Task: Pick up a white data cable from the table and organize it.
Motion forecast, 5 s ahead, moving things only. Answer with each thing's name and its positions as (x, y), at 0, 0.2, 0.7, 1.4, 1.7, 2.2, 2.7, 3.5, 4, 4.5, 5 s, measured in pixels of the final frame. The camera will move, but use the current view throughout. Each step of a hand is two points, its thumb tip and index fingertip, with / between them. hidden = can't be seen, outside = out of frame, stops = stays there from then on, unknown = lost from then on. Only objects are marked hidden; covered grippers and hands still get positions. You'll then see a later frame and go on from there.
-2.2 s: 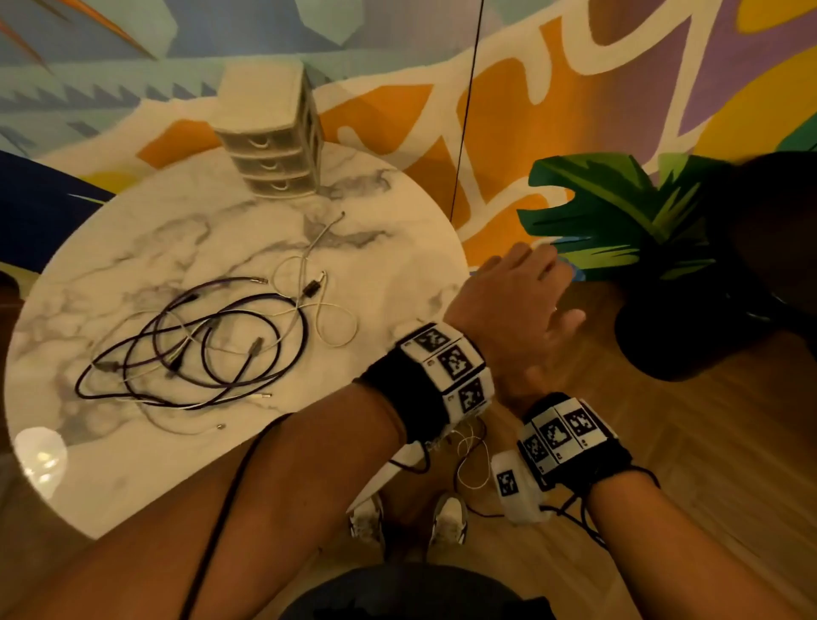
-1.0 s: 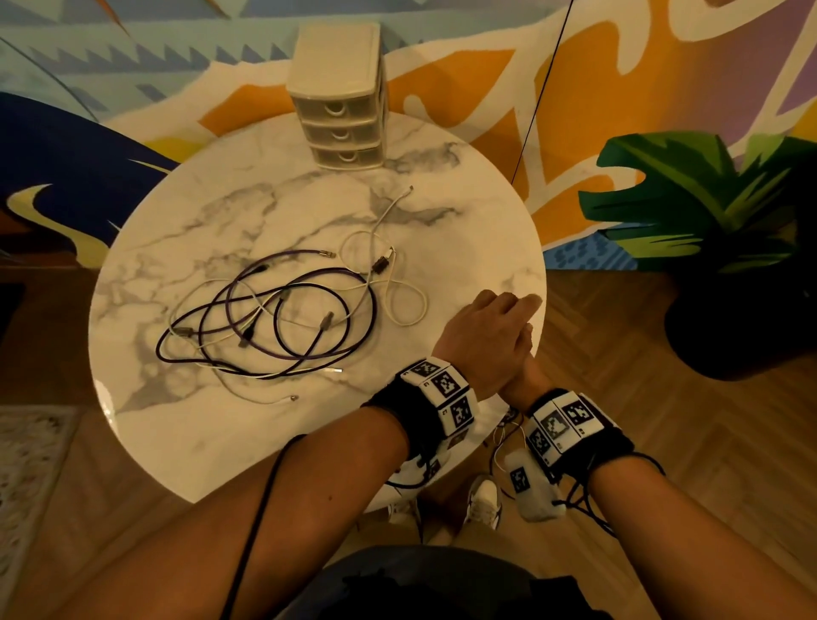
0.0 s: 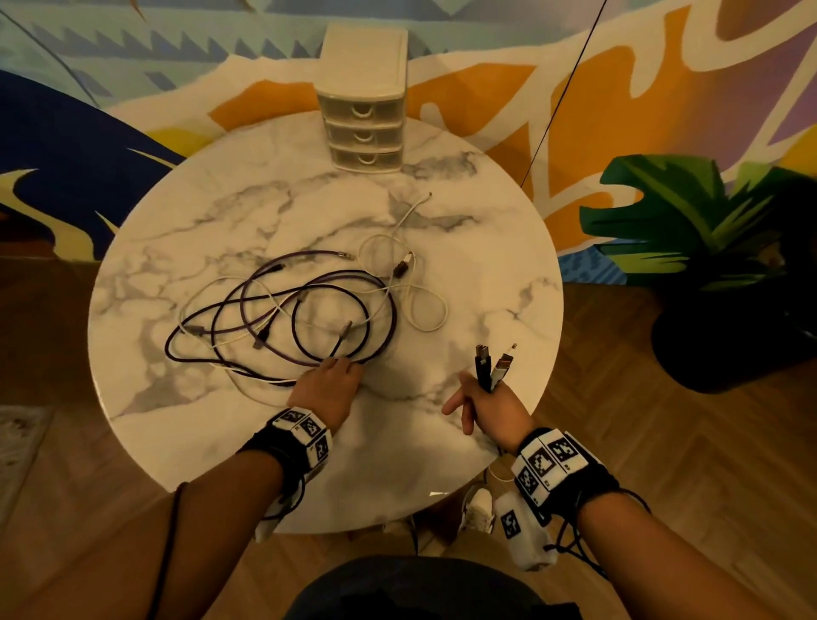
bundle of black and white cables: (489, 371) (480, 370) (467, 344) (450, 340) (453, 342) (472, 336) (452, 338) (552, 307) (540, 268) (592, 282) (593, 283)
white data cable: (262, 335) (314, 332) (380, 338) (383, 353) (391, 356) (399, 350) (404, 367) (455, 337) (454, 326) (463, 297) (470, 272)
black data cable: (306, 325) (324, 320) (351, 321) (366, 326) (372, 328) (375, 325) (379, 328) (389, 325) (394, 321) (371, 316) (390, 308)
black data cable: (253, 322) (275, 330) (309, 341) (326, 325) (333, 318) (335, 315) (337, 317) (350, 317) (347, 345) (324, 303) (365, 275)
dark purple data cable: (274, 291) (275, 289) (287, 310) (290, 313) (304, 312) (304, 312) (304, 312) (304, 312) (304, 312) (310, 270) (338, 269)
left hand: (356, 381)/(358, 369) (387, 353)/(387, 348) (391, 340)/(399, 325) (378, 382)/(379, 377) (370, 362)/(364, 364) (372, 357)/(378, 366) (389, 386)/(388, 386) (351, 375)/(344, 382) (449, 397)/(446, 402) (312, 313)/(314, 333) (306, 228)/(317, 251)
right hand: (464, 368)/(445, 411) (451, 365)/(426, 380) (425, 340)/(417, 365) (422, 344)/(420, 377) (423, 362)/(410, 372) (451, 342)/(446, 367) (435, 353)/(429, 382) (524, 307)/(509, 312) (498, 273)/(491, 288) (558, 279)/(541, 285) (566, 271)/(550, 293)

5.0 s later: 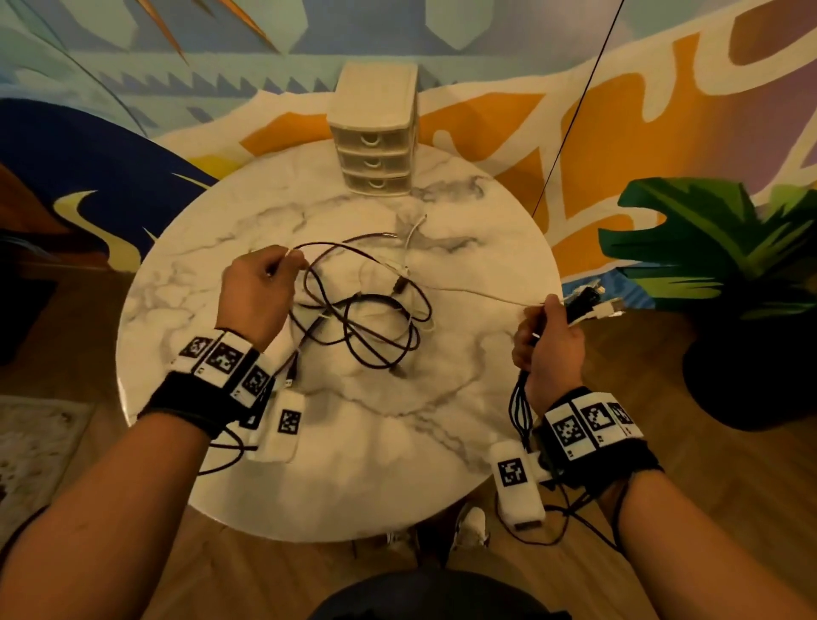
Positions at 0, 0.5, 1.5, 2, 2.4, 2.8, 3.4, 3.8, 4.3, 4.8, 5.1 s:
bundle of black and white cables: (574, 308) (470, 302) (491, 284) (525, 255) (562, 272) (567, 282) (480, 366) (613, 372) (663, 320) (529, 366) (534, 371)
white data cable: (466, 293) (425, 343) (398, 307) (418, 269) (435, 290) (448, 297) (532, 383) (532, 388) (530, 374) (504, 354) (476, 347)
black data cable: (373, 326) (356, 314) (370, 299) (392, 329) (390, 339) (388, 340) (420, 308) stops
white data cable: (383, 288) (385, 283) (360, 285) (367, 305) (358, 312) (352, 316) (388, 306) stops
black data cable: (351, 294) (311, 321) (353, 311) (349, 324) (340, 323) (339, 323) (341, 304) stops
dark purple data cable: (325, 288) (317, 308) (340, 324) (344, 317) (334, 329) stops
left hand: (295, 249)/(307, 270) (411, 349)/(409, 349) (344, 208)/(349, 215) (324, 276)/(325, 278) (284, 272)/(287, 284) (297, 265)/(299, 273) (468, 363)/(481, 373) (487, 392)/(483, 400) (409, 418)/(401, 418) (542, 270)/(552, 286) (514, 246)/(524, 272)
right hand: (549, 296)/(531, 317) (441, 306)/(426, 342) (448, 272)/(422, 323) (487, 248)/(444, 260) (532, 254)/(486, 274) (539, 264)/(500, 294) (450, 366)/(453, 391) (595, 349)/(549, 345) (633, 306)/(602, 314) (498, 373)/(498, 400) (511, 371)/(488, 384)

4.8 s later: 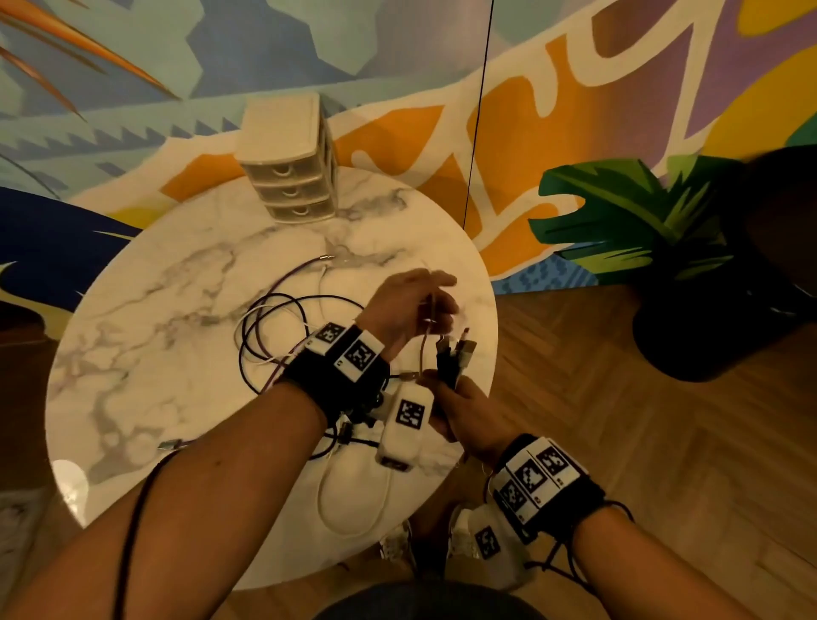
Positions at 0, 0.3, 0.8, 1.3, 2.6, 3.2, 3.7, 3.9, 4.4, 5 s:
bundle of black and white cables: (448, 364) (455, 368) (486, 312) (473, 325) (496, 336) (647, 305) (714, 340) (705, 335) (710, 314) (711, 224)
white data cable: (423, 358) (396, 356) (451, 371) (444, 395) (502, 437) (572, 299) (638, 390) (626, 393) (667, 425) hidden
left hand: (443, 272)/(457, 285) (414, 254)/(427, 277) (444, 316)/(435, 339) (456, 309)/(459, 316) (489, 408)/(481, 402) (551, 310)/(549, 369) (587, 429)/(581, 367) (616, 398)/(623, 402) (659, 398)/(662, 355) (747, 236)/(721, 257)
right hand: (422, 377)/(422, 403) (437, 372)/(412, 389) (456, 316)/(444, 339) (433, 333)/(438, 349) (463, 345)/(463, 379) (623, 278)/(606, 319) (675, 318)/(652, 361) (670, 315)/(629, 359) (675, 296)/(632, 334) (596, 381)/(623, 411)

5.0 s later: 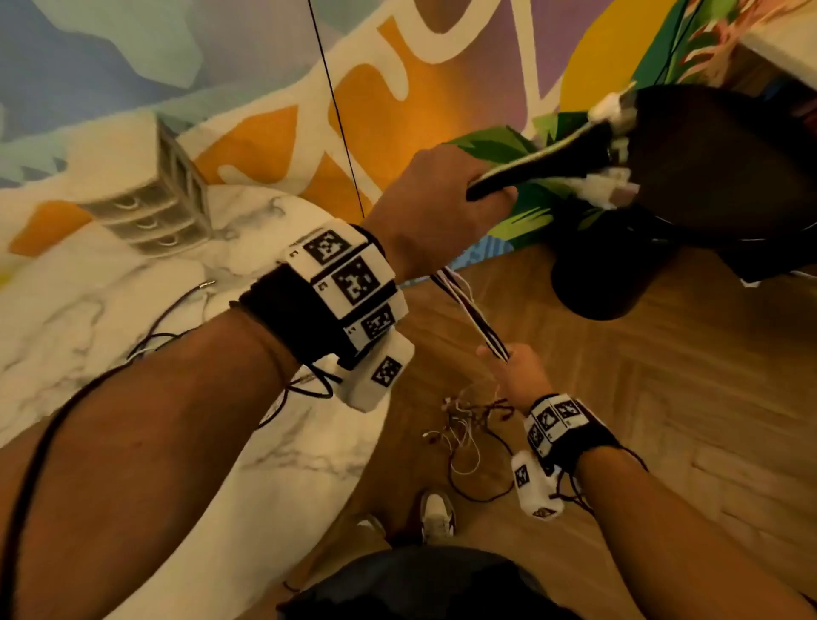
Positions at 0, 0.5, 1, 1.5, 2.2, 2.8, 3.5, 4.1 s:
bundle of black and white cables: (504, 179) (509, 289) (501, 239) (442, 144) (423, 118) (473, 231) (441, 231) (459, 308)
left hand: (509, 185)/(472, 211) (516, 285)/(486, 307) (513, 246)/(500, 251) (439, 146)/(437, 153) (407, 94)/(411, 93) (473, 247)/(469, 241) (464, 236)/(444, 259) (457, 349)/(468, 335)
right hand: (474, 347)/(498, 369) (508, 331)/(512, 346) (461, 330)/(482, 343) (503, 346)/(494, 353) (518, 400)/(522, 413) (432, 301)/(423, 272) (499, 388)/(502, 374) (424, 302)/(403, 342)

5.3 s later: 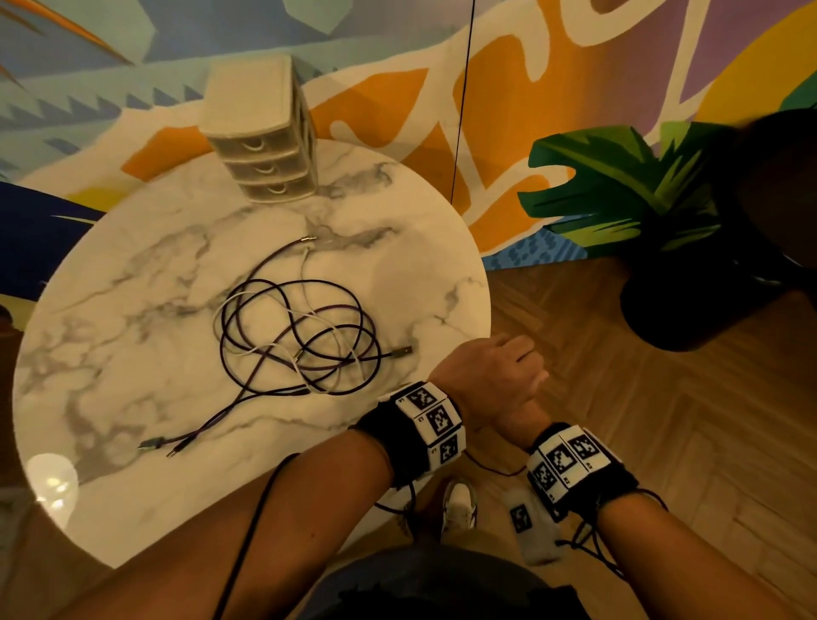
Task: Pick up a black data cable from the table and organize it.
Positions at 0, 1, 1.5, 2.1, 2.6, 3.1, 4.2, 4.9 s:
bundle of black and white cables: (488, 465) (462, 352) (464, 337) (530, 326) (495, 324) (547, 314) (677, 348) (712, 359)
black data cable: (317, 339) (308, 339) (299, 350) (364, 314) (402, 376) (387, 332) (531, 345) (568, 409)
left hand: (543, 366)/(520, 381) (420, 332)/(424, 326) (412, 361)/(420, 335) (264, 279)/(251, 283) (401, 386)/(384, 392) (282, 336)/(272, 336) (468, 286)/(464, 300) (535, 414)/(531, 387)
right hand: (478, 385)/(470, 376) (421, 347)/(414, 378) (409, 317)/(398, 352) (487, 281)/(460, 343) (445, 320)/(417, 339) (504, 295)/(491, 329) (651, 317)/(619, 343) (669, 328)/(641, 358)

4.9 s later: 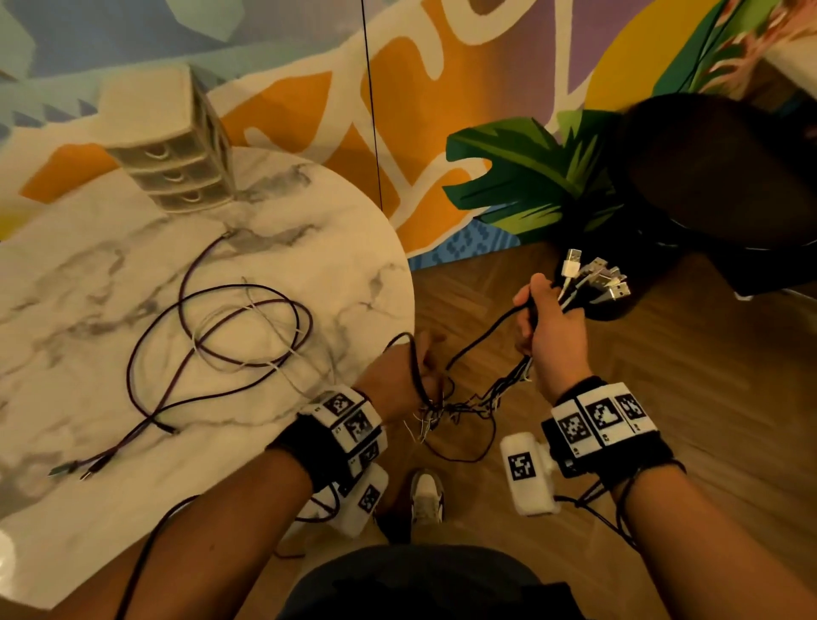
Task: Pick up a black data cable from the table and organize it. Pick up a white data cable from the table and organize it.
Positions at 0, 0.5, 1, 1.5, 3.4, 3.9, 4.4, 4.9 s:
bundle of black and white cables: (574, 294) (567, 302) (602, 301) (570, 295) hidden (412, 367) (386, 346) (385, 348)
black data cable: (460, 355) (431, 334) (500, 383) (473, 335) hidden hidden hidden hidden
white data cable: (249, 339) (249, 339) (249, 339) (249, 339) (249, 339) (238, 338) (216, 349) (217, 349)
left hand: (445, 372)/(443, 350) (388, 226)/(380, 204) (412, 399)/(427, 375) (437, 382)/(428, 358) (452, 338)/(450, 324) (336, 375)/(331, 374) (330, 343)/(335, 336) (353, 321)/(357, 324)
right hand: (541, 274)/(520, 303) (537, 287)/(519, 314) (566, 283)/(545, 311) (541, 275)/(497, 296) unknown

